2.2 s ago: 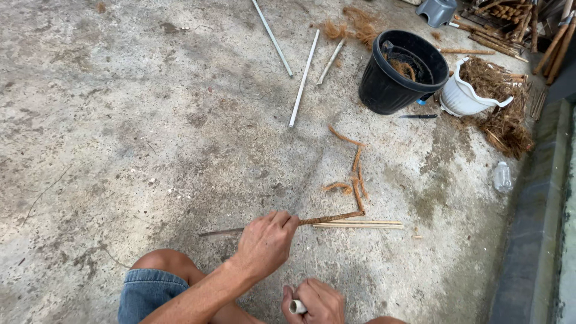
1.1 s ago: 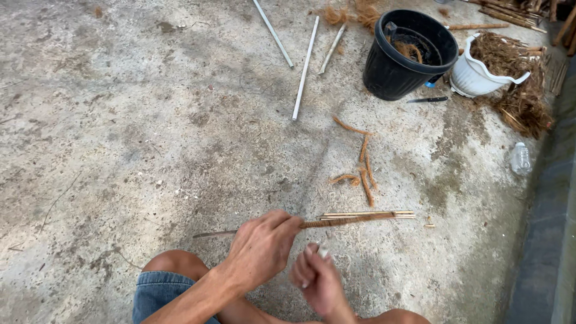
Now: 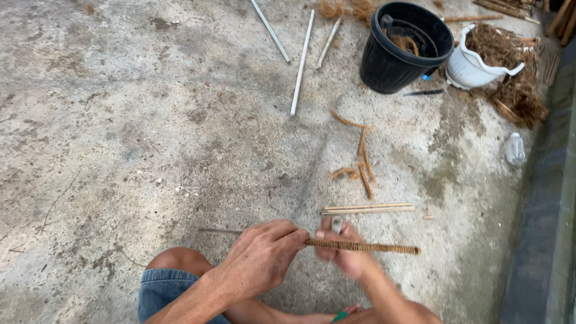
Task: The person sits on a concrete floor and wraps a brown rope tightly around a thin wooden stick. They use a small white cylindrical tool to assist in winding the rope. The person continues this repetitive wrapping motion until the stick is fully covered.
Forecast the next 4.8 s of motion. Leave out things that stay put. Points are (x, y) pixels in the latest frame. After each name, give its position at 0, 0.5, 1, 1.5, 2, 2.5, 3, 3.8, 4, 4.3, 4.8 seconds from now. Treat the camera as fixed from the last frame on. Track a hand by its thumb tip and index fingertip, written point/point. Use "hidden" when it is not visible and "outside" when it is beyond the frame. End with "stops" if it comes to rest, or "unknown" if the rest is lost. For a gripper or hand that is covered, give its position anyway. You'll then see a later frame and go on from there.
wooden stick wrapped in brown fiber: (312, 242) (293, 221) (297, 226) (316, 275) (301, 234) (300, 232) (298, 236) (300, 237) (295, 228) (305, 247) (309, 251)
small white tube thread spool: (337, 226) (303, 283) (312, 296) (343, 203) (319, 260) (325, 278) (306, 304) (325, 259) (305, 292) (311, 287) (329, 243)
left hand: (294, 253)/(304, 242) (290, 227)/(291, 210) (281, 232)/(285, 233) (301, 277)/(303, 276) (308, 253)/(296, 242) (296, 240)/(294, 241) (286, 240)/(288, 248) (293, 243)/(293, 241) (289, 241)/(291, 236) (293, 256)/(293, 256) (294, 262)/(297, 257)
right hand: (319, 237)/(330, 241) (289, 272)/(303, 285) (316, 291)/(326, 289) (323, 219)/(348, 215) (307, 261)/(309, 265) (307, 270)/(313, 283) (308, 289)/(316, 289) (312, 262)/(320, 270) (288, 286)/(300, 293) (308, 282)/(318, 280) (318, 250)/(324, 256)

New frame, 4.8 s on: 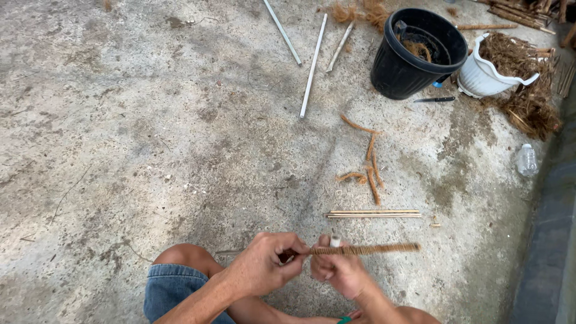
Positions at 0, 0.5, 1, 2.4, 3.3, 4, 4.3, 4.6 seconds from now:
wooden stick wrapped in brown fiber: (315, 251) (299, 220) (304, 246) (312, 236) (326, 227) (331, 222) (331, 226) (325, 227)
small white tube thread spool: (335, 244) (307, 293) (317, 297) (360, 276) (363, 228) (369, 219) (369, 222) (362, 225)
left hand: (300, 261)/(303, 256) (294, 226)/(295, 226) (298, 251)/(297, 253) (306, 240)/(306, 237) (297, 233)/(313, 228) (289, 263)/(300, 244) (299, 263)/(306, 251) (305, 258)/(306, 248)
right hand: (323, 250)/(330, 257) (298, 281)/(313, 293) (315, 300)/(330, 287) (331, 260)/(339, 258) (335, 223)/(342, 237) (343, 214)/(346, 227) (343, 219)/(341, 227) (334, 221)/(334, 230)

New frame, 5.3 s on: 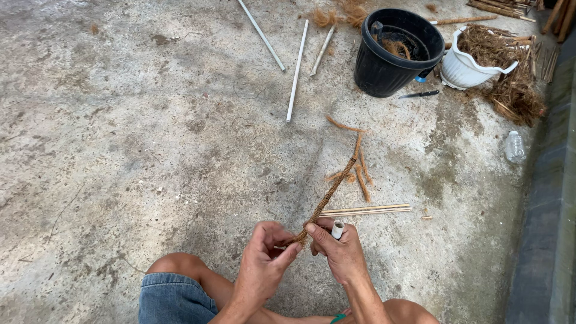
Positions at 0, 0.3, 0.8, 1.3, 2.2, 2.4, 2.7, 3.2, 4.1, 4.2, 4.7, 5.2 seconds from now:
wooden stick wrapped in brown fiber: (304, 232) (305, 233) (306, 232) (310, 232) (288, 232) (288, 236) (294, 246) (310, 293) (304, 266) (300, 278) (287, 249) (288, 247)
small white tube thread spool: (337, 230) (337, 232) (339, 236) (341, 236) (342, 278) (316, 323) outside (342, 229) (329, 274) (332, 258) (320, 276) (307, 294)
left hand: (296, 247)/(287, 232) (299, 247)/(299, 243) (300, 246)/(300, 245) (297, 246)/(305, 250) (288, 238)/(291, 251) (286, 241)/(287, 249) (292, 251)/(287, 250) (297, 300)/(302, 289) (290, 278)/(293, 272) (288, 290)/(287, 287) (284, 257)/(281, 250) (283, 257)/(277, 260)
right hand: (311, 228)/(308, 232) (311, 227)/(309, 233) (307, 240)/(309, 229) (310, 237)/(310, 232) (314, 269)/(321, 278) (299, 303)/(313, 310) outside/(320, 307) (322, 242)/(345, 239) (315, 265)/(328, 268) (318, 258)/(332, 257) (301, 276)/(311, 287) (306, 289)/(310, 285)

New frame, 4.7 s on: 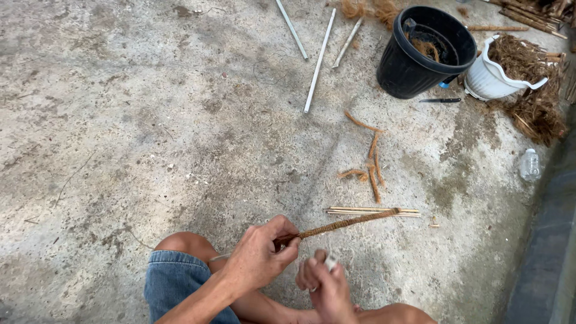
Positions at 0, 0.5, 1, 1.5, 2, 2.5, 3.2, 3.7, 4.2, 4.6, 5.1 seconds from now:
wooden stick wrapped in brown fiber: (301, 235) (301, 234) (313, 269) (299, 237) (299, 224) (301, 208) (323, 256) (306, 201) (311, 268) (305, 210) (311, 225)
small white tube thread spool: (328, 265) (317, 281) (330, 268) (324, 265) (308, 277) (300, 278) (359, 218) (301, 255) (337, 234) (338, 241) (306, 269)
left hand: (298, 243)/(295, 236) (295, 243)/(289, 245) (301, 276)/(296, 274) (293, 243)/(294, 239) (295, 228)/(295, 223) (301, 213)/(298, 212) (316, 256)/(306, 257) (304, 209)/(304, 209) (301, 274)/(299, 272) (306, 215)/(302, 211) (305, 235)/(302, 235)
right hand: (310, 263)/(319, 275) (316, 276)/(321, 272) (320, 273)/(334, 265) (303, 264)/(313, 273) (294, 267)/(310, 274) (296, 266)/(309, 271) (336, 227)/(358, 231) (299, 243)/(305, 253) (323, 244)/(339, 244) (320, 241)/(327, 249) (311, 265)/(317, 262)

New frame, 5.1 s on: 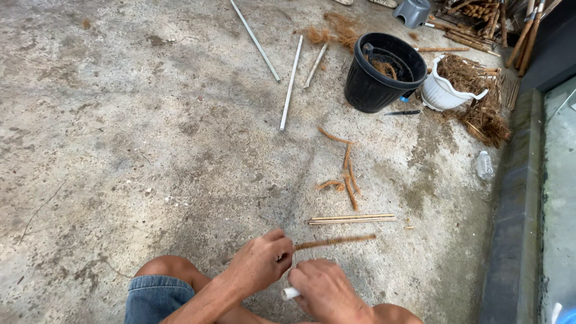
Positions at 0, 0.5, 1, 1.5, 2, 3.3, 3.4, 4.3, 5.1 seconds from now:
wooden stick wrapped in brown fiber: (293, 248) (293, 280) (284, 251) (274, 239) (275, 243) (273, 243) (268, 234) (286, 301) (271, 250)
small white tube thread spool: (291, 293) (316, 259) (296, 293) outside outside (307, 279) (305, 287) (320, 255) (270, 316)
left hand: (287, 258)/(285, 258) (285, 293)/(280, 287) (284, 256)/(284, 253) (275, 243)/(274, 239) (274, 252)/(273, 246) (274, 249)/(274, 242) (269, 240)/(267, 237) (274, 306)/(277, 307) (269, 257)/(269, 257)
right hand: (295, 288)/(301, 285) (298, 274)/(313, 276) (280, 286)/(293, 297) (279, 315)/(296, 323) outside (295, 276)/(299, 285) (289, 288)/(294, 297) (309, 262)/(322, 261) (268, 313)/(277, 309)

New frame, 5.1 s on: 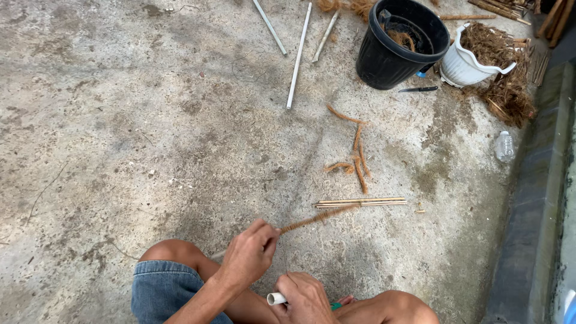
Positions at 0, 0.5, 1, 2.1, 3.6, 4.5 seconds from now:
wooden stick wrapped in brown fiber: (277, 232) (286, 284) (278, 244) (289, 276) (291, 267) (284, 259)
small white tube thread spool: (276, 299) (319, 259) (304, 270) (312, 257) (293, 301) (275, 297)
left hand: (275, 240)/(276, 240) (276, 289)/(281, 288) (278, 250)/(279, 237) (282, 284)/(283, 280) (277, 272)/(289, 266) (275, 269)/(277, 263)
right hand: (275, 295)/(284, 292) (307, 265)/(323, 265) (287, 270)/(294, 278) (295, 269)/(308, 271) (299, 299)/(303, 292) (281, 304)/(281, 293)

